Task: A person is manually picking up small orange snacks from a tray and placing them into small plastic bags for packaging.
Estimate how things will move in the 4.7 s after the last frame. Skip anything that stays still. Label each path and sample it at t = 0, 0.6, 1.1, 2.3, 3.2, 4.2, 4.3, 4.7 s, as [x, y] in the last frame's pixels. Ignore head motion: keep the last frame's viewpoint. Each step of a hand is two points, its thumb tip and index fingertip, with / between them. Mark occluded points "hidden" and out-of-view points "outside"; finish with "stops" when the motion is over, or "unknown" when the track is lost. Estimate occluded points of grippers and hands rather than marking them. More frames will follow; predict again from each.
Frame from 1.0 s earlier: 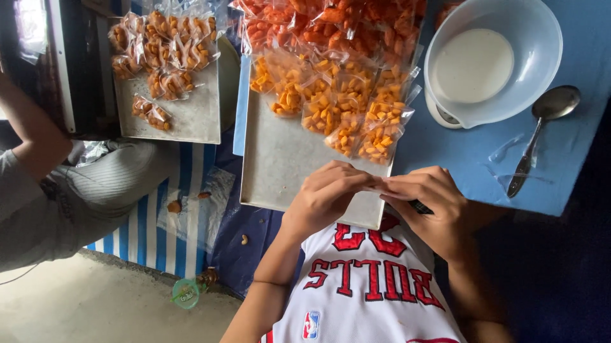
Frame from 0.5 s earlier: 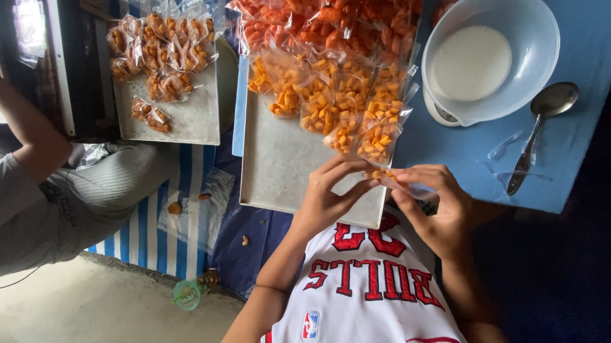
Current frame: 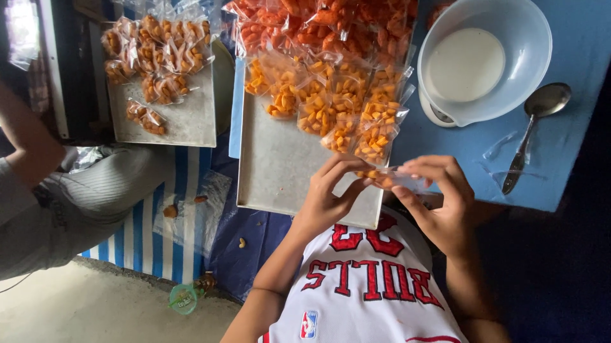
small clear bag of orange snacks: [386, 178] [475, 90] [474, 59] [466, 66] [468, 64] [341, 175] [330, 174] [249, 142]
left hand: [372, 179]/[373, 166] [365, 179]/[365, 159] [354, 168]/[355, 152] [353, 172]/[356, 159] [336, 158]/[339, 147] [354, 169]/[339, 146] [347, 169]/[335, 148] [261, 140]/[249, 132]
right hand: [394, 185]/[402, 168] [493, 90]/[499, 98] [477, 79]/[477, 70] [495, 82]/[498, 61] [465, 92]/[477, 55] [351, 170]/[356, 174] [342, 177]/[345, 172] [347, 197]/[353, 158]

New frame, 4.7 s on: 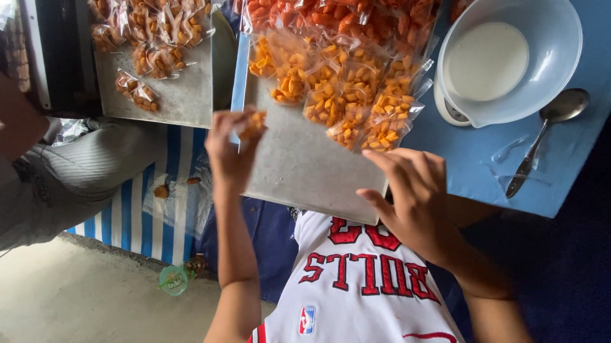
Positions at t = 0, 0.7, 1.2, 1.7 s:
small clear bag of orange snacks: [250, 126] [261, 75] stops
left hand: [264, 126]/[252, 116] [267, 84]/[256, 70] [217, 70]/[193, 47] [209, 51]/[214, 33]
right hand: [355, 194]/[365, 153] [422, 165]/[432, 143] [421, 165]/[431, 148] [443, 157]/[449, 147]

